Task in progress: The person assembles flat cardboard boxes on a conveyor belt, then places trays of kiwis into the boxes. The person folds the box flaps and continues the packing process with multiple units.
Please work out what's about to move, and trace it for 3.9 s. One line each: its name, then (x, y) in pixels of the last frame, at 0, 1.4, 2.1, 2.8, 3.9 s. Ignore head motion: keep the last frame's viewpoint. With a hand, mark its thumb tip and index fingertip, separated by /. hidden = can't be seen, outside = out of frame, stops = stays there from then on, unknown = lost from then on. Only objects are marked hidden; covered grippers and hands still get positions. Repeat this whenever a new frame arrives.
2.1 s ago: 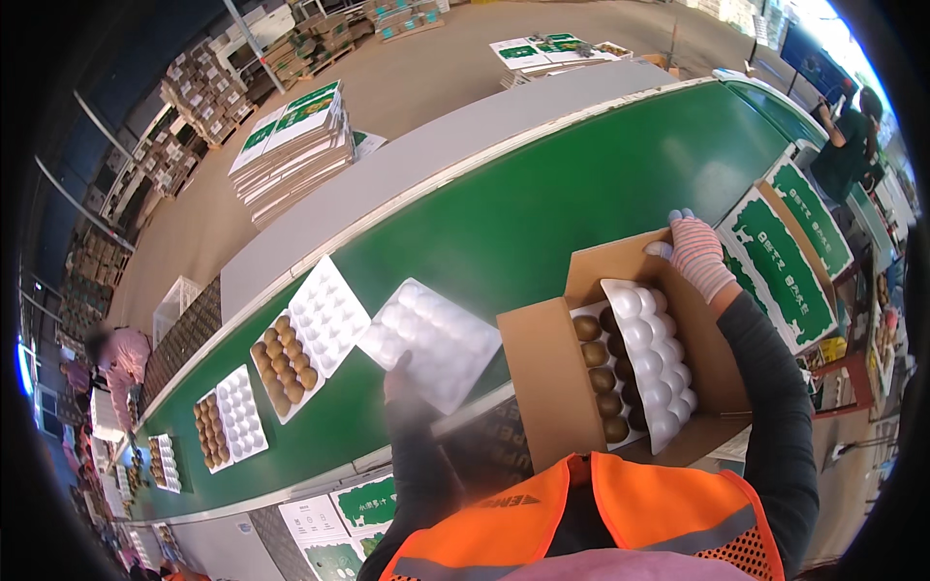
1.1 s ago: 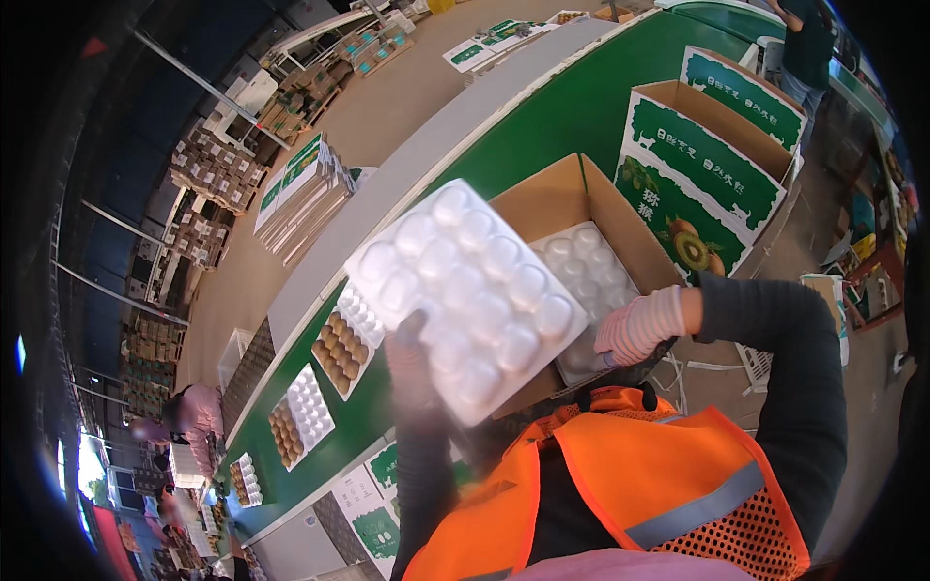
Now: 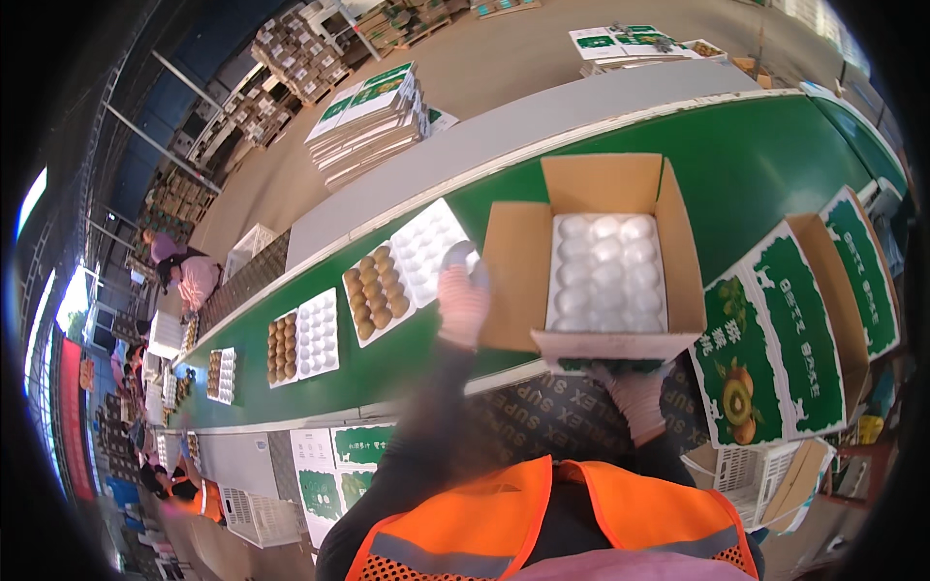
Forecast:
green and white cardboard kiwi box: (599, 269) (648, 131) stops
green and white cardboard kiwi box: (777, 334) (777, 334) (671, 368) (610, 349) (550, 379)
white lidded kiwi tray: (407, 272) (511, 301) (463, 339) (389, 346) (573, 392)
left hand: (489, 269)/(477, 248) (492, 313)/(489, 307) (443, 344)/(447, 336) (320, 388)/(340, 348) (564, 405)/(545, 388)
right hand: (632, 350)/(619, 327) (687, 339)/(707, 289) (615, 403)/(630, 396) (665, 269)/(661, 217) (631, 311)/(631, 280)

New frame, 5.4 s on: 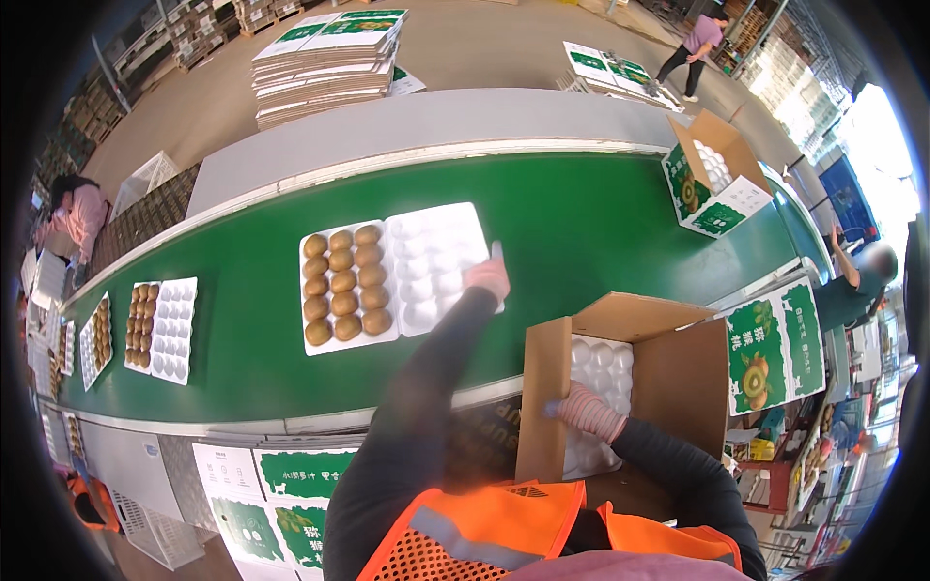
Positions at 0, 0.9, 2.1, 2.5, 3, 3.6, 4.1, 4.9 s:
green and white cardboard kiwi box: (625, 392) (590, 389) (633, 414) (601, 398) stops
white lidded kiwi tray: (395, 276) (402, 282) (572, 380) (590, 399) (603, 448) (572, 420) (607, 417) (623, 419)
white lidded kiwi tray: (160, 330) (160, 330) (160, 330) (160, 330) (208, 325) (276, 312) (353, 314) (318, 351)
left hand: (498, 276)/(493, 258) (372, 283)/(368, 285) (570, 399)/(538, 368) (542, 396)/(522, 362) (295, 320)/(280, 318) (360, 301)/(351, 264) (324, 316)/(310, 320) (253, 356)/(251, 319)
right hand: (540, 409)/(541, 393) (547, 458)/(564, 423) (603, 548)/(601, 534) (616, 461)/(611, 441) (596, 432)/(588, 399) (582, 443)/(564, 392) (611, 457)/(616, 406) (616, 509)/(626, 475)

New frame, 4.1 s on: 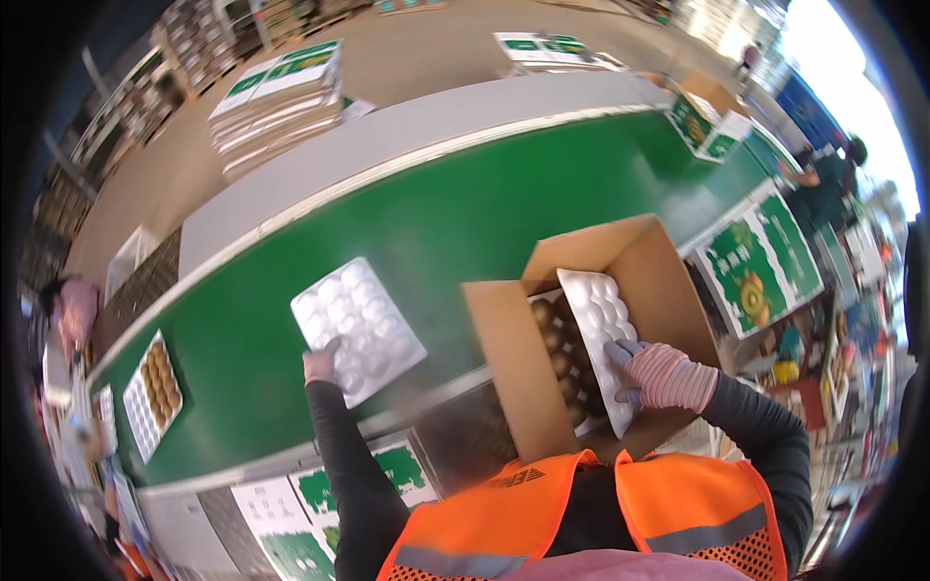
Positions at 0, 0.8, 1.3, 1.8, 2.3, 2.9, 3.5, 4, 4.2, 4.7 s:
green and white cardboard kiwi box: (593, 341) (593, 341) (668, 325) (559, 328) (520, 208) (581, 148) stops
green and white cardboard kiwi box: (759, 264) (759, 264) (759, 264) (759, 264) (759, 264) (757, 253) (678, 277) (634, 293) (602, 303) (610, 298)
white lidded kiwi tray: (589, 353) (615, 356) hidden hidden hidden hidden hidden hidden hidden hidden
white lidded kiwi tray: (357, 331) (330, 361) (620, 334) (566, 343) (578, 122) stops
white lidded kiwi tray: (151, 395) (151, 395) (151, 395) (151, 395) (151, 395) (151, 395) (151, 395) (151, 395) (151, 395) (270, 326)
left hand: (333, 341)/(321, 349) (277, 382)/(267, 353) (634, 362)/(600, 307) (558, 354)/(539, 314) (466, 182)/(466, 173) (443, 376)/(416, 363) (461, 363)/(440, 358) (351, 367)/(341, 370) (299, 387)/(285, 387) (277, 392)/(278, 393)
right hand: (621, 396)/(613, 347) (639, 444)/(640, 410) (658, 469)/(657, 461) (617, 412)/(596, 412) (526, 296)/(511, 290) (781, 243)/(786, 231) (697, 268)/(683, 261) (645, 223)/(642, 188) (629, 224)/(618, 202) (665, 211)/(666, 191)

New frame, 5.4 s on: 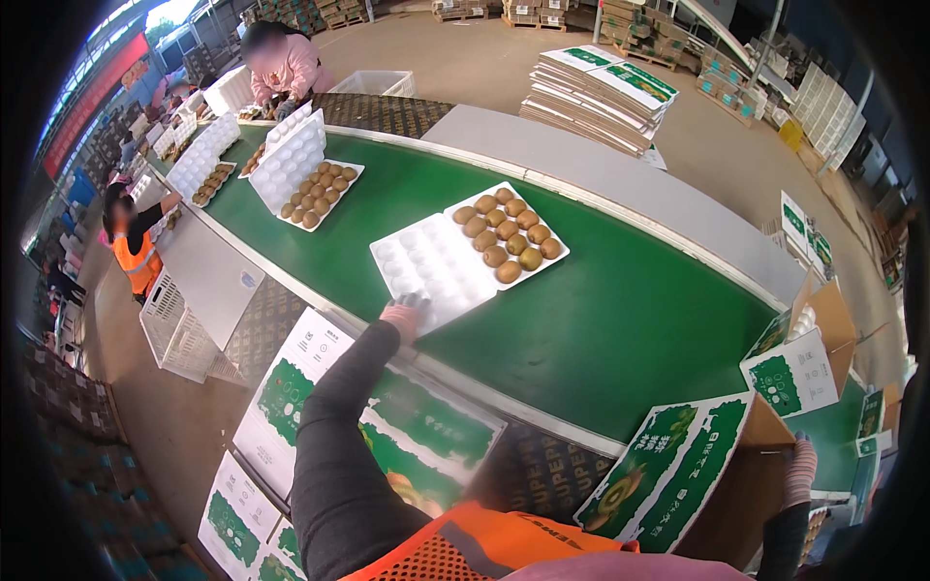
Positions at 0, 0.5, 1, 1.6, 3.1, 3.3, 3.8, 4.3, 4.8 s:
green and white cardboard kiwi box: (695, 476) (690, 490) (680, 504) (680, 481) (632, 486) (657, 504) (621, 473) (623, 473) (631, 489)
white lidded kiwi tray: (468, 256) (474, 266) (562, 288) (569, 301) outside outside (653, 534) (623, 512) (661, 564)
left hand: (408, 332)/(424, 298) (434, 321)/(437, 317) (614, 298)/(614, 283) (547, 287)/(549, 289) (703, 438)/(703, 394) (709, 506)/(716, 456) (637, 486)/(634, 457) (589, 494)/(585, 470) (601, 486)/(612, 426)
right hand: (787, 454)/(799, 434) (775, 455)/(793, 437) (768, 458)/(783, 443) (773, 461)/(777, 452) (735, 412)/(739, 407) (735, 409)/(738, 401) (730, 408)/(729, 400) (731, 413)/(732, 402) (736, 435)/(742, 421)

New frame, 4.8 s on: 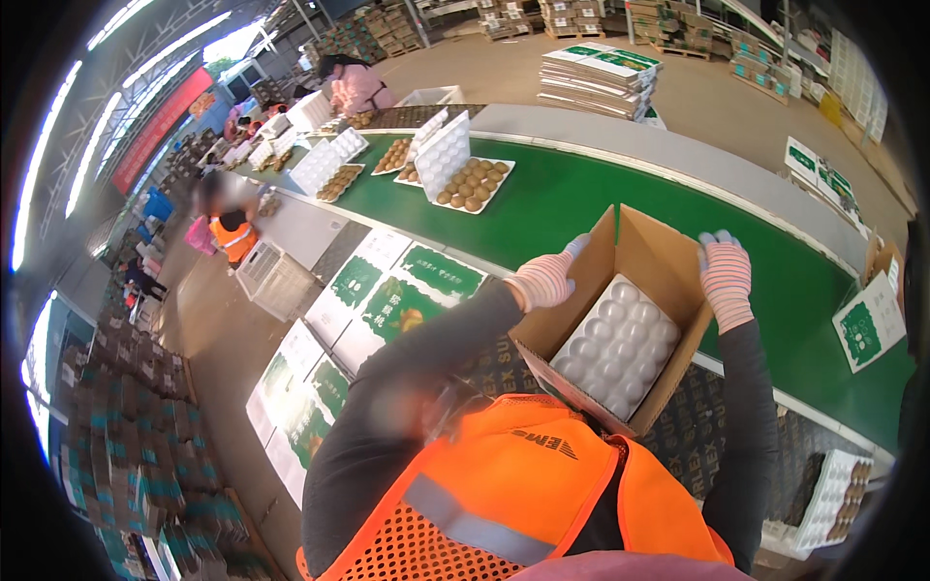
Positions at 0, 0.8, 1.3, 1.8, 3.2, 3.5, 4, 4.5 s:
green and white cardboard kiwi box: (613, 317) (688, 366) (676, 396) (665, 371) (671, 352) (690, 357) (663, 343) (683, 359)
white lidded kiwi tray: (462, 170) (462, 170) (498, 185) (546, 214) (546, 205) (678, 323) (666, 373) (663, 377)
left hand: (574, 290)/(576, 242) (562, 262)/(561, 257) (527, 202)/(515, 186) (539, 256)/(554, 248) (499, 187)/(519, 185) (631, 273)/(647, 246) (631, 366)/(625, 354) (649, 375)/(642, 362)
right hand: (697, 259)/(702, 250) (628, 389)/(636, 364) (650, 393)/(660, 381) (696, 385)/(709, 364) (723, 389)/(738, 382) (716, 382)/(743, 357) (709, 377)/(737, 350) (635, 352)/(641, 342)

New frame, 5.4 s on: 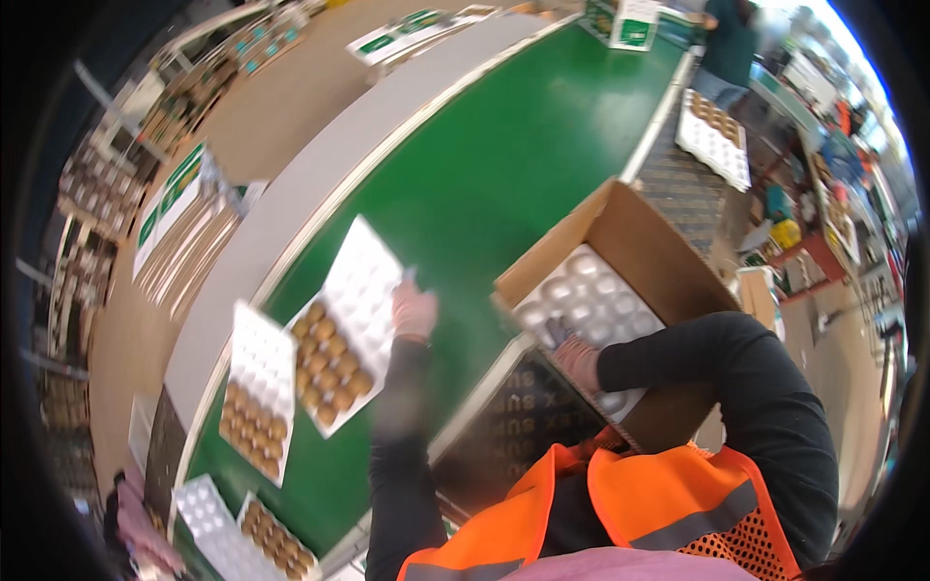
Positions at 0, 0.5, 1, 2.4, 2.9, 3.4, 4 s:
green and white cardboard kiwi box: (618, 312) (618, 317) (614, 315) (665, 285) (578, 288) (545, 111) (550, 134)
white lidded kiwi tray: (349, 327) (388, 319) (404, 305) (625, 321) (581, 70) stops
flat printed cardboard box: outside outside outside outside outside outside (420, 576)
left hand: (420, 293)/(406, 271) (368, 346)/(351, 365) (390, 322)/(394, 317) (544, 347)/(529, 351) (557, 429)/(564, 416) (471, 361)/(452, 360) outside
right hand: (564, 384)/(548, 360) (602, 366)/(580, 340) (689, 393)/(684, 363) (688, 380)/(683, 371) (685, 324)/(691, 312) (535, 162)/(526, 135) (414, 503)/(398, 485)

